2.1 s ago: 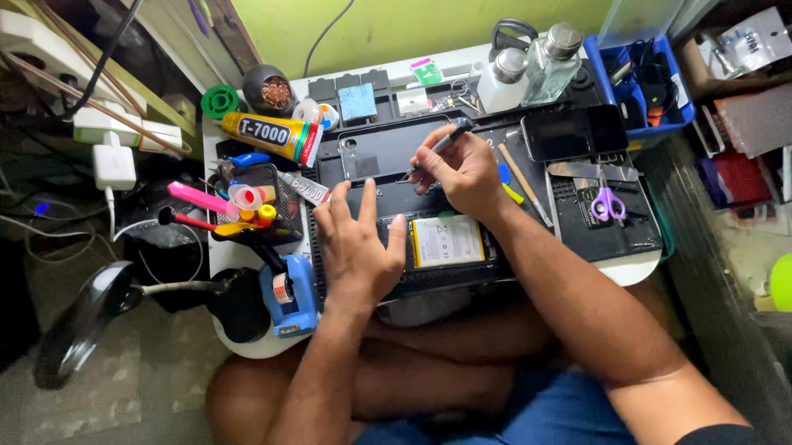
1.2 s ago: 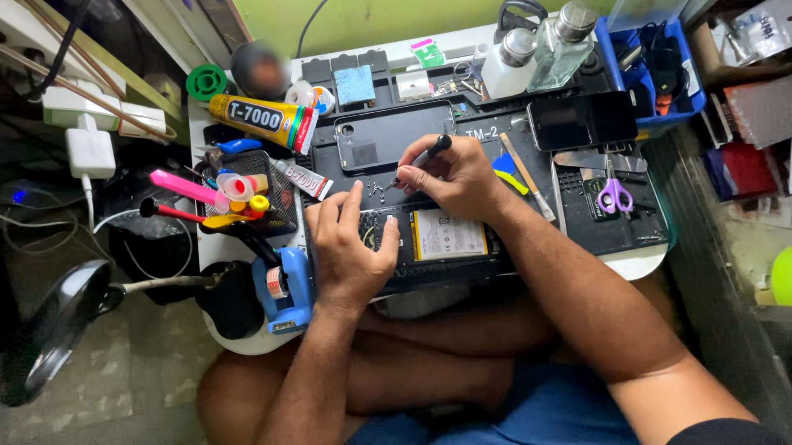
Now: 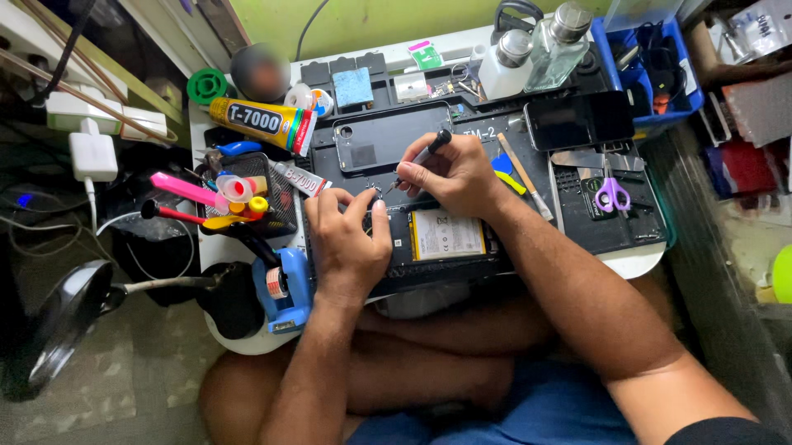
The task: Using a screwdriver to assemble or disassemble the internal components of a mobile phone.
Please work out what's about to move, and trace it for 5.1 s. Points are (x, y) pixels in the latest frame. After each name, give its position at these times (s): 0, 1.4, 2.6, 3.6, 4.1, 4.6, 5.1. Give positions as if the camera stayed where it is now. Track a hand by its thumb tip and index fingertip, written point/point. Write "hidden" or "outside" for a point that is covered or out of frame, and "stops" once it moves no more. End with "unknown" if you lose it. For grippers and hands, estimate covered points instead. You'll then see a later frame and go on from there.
black precision screwdriver: (418, 159) (436, 141) (435, 141) (433, 144) stops
left hand: (382, 205)/(372, 189) (350, 191)/(352, 192) (369, 192)/(361, 193) (358, 185)/(369, 181) (364, 196)/(376, 180) (360, 193)/(375, 182) (369, 198)/(383, 175)
right hand: (400, 170)/(402, 173) (414, 144)/(416, 149) (412, 145)/(414, 150) (410, 150)/(412, 154) stops

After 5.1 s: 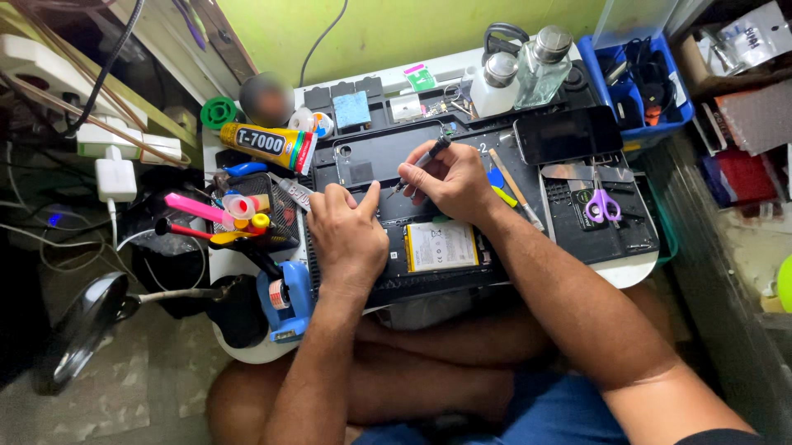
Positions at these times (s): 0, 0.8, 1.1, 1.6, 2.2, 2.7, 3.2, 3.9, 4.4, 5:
black precision screwdriver: (421, 163) (422, 164) (422, 164) (421, 164) (408, 186) (415, 171) stops
left hand: (366, 213)/(378, 190) (362, 214)/(368, 194) (349, 210)/(360, 191) (356, 211)/(365, 199) (355, 218)/(371, 197) (378, 214)/(377, 194) (383, 211)/(381, 203) (379, 209)/(378, 204) stops
right hand: (397, 168)/(402, 171) (400, 168)/(405, 171) (399, 170)/(404, 174) (399, 169)/(404, 173) (388, 204)/(390, 198) (394, 181)/(396, 182) stops

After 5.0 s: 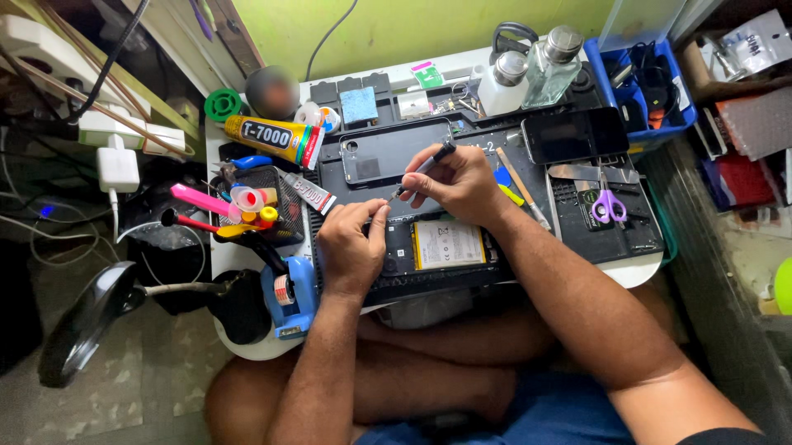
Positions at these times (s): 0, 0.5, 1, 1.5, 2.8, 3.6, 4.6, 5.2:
black precision screwdriver: (424, 168) (428, 168) (428, 180) (427, 183) (411, 194) (400, 206) (405, 203) (409, 201)
left hand: (385, 205)/(387, 204) (385, 204)/(388, 203) (387, 206)/(387, 205) (386, 206)/(387, 203) (379, 205)/(379, 197) (379, 207)/(381, 199) (393, 230)/(396, 220) (395, 228)/(396, 224)
right hand: (403, 180)/(405, 175) (408, 173)/(410, 175) (405, 193)/(411, 194) (405, 195)/(413, 193) (399, 208)/(399, 187) (400, 212)/(377, 193) (392, 211)/(394, 193) (400, 208)/(400, 191)

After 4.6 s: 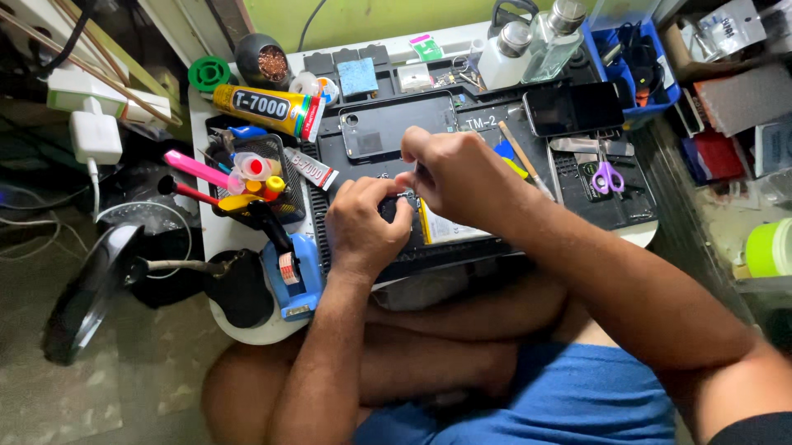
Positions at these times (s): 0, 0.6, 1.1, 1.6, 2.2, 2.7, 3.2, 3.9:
black precision screwdriver: (418, 171) (421, 169) (443, 145) (448, 169) (452, 172) (454, 167) (469, 157) (469, 157)
left hand: (401, 202)/(404, 192) (403, 200)/(405, 196) (401, 199)/(404, 184) (424, 193)/(410, 169) (418, 187)/(418, 184) (382, 168)/(386, 173) (400, 151)/(398, 154) (374, 159)/(390, 151)
right hand: (404, 181)/(407, 160) (411, 177)/(413, 158) (420, 155)/(425, 131) (443, 152)/(453, 146) (442, 164)/(452, 151) (450, 161)/(460, 147) (469, 144)/(480, 135) (472, 145)/(486, 131)

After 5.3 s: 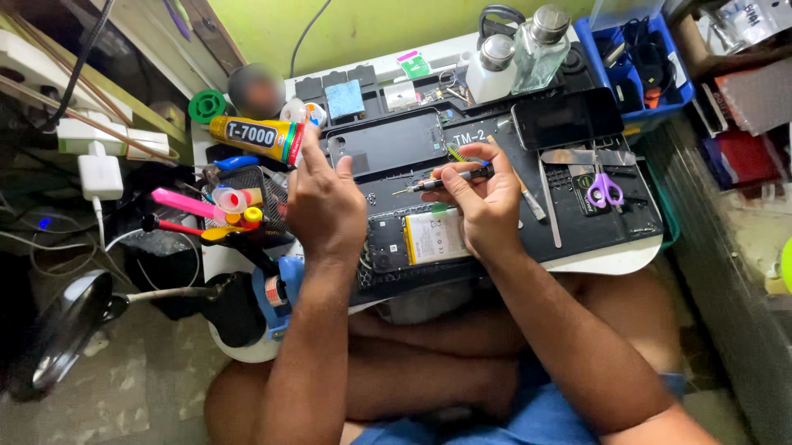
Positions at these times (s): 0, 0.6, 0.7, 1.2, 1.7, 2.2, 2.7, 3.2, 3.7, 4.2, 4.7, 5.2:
black precision screwdriver: (447, 180) (449, 181) (450, 181) (448, 182) (449, 185) (448, 186) (440, 194) (438, 194) (441, 190) (438, 193) (437, 193) (435, 184)
left hand: (347, 152)/(341, 172) (410, 197)/(413, 179) (410, 197)/(416, 184) (415, 197)/(416, 185) (417, 201)/(417, 196) (409, 204)/(409, 203) (403, 216)/(400, 212) (403, 217)/(398, 212) (405, 211)/(401, 201) (403, 212)/(399, 204) (401, 213)/(397, 205) (341, 197)/(347, 179)
right hand: (452, 168)/(467, 152) (455, 162)/(466, 154) (455, 161)/(466, 154) (453, 158)/(463, 157) (453, 161)/(461, 157) (447, 165)/(455, 161) (441, 175)/(449, 168) (437, 178)/(446, 171) (440, 178)/(447, 169) (437, 180)/(444, 172) (435, 178)/(444, 172) (426, 184)/(445, 158)

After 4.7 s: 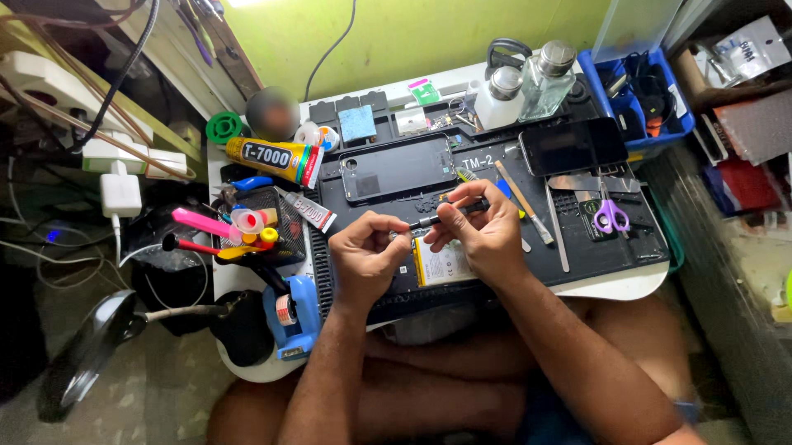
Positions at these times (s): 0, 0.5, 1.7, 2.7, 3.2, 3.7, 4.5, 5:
black precision screwdriver: (445, 216) (443, 207) (432, 207) (434, 205) (435, 207) (439, 207) (454, 209) (436, 267)
left hand: (410, 235)/(407, 227) (351, 219)/(359, 202) (391, 226)/(385, 203) (390, 216)/(388, 213) (388, 217)/(388, 214) (393, 221)/(393, 221) stops
right hand: (444, 202)/(452, 196) (435, 208)/(454, 183) (429, 205)/(440, 188) (431, 203)/(444, 187) (433, 203)/(444, 188) (431, 204)/(446, 181) (449, 200)/(483, 161) (423, 271)/(416, 233)

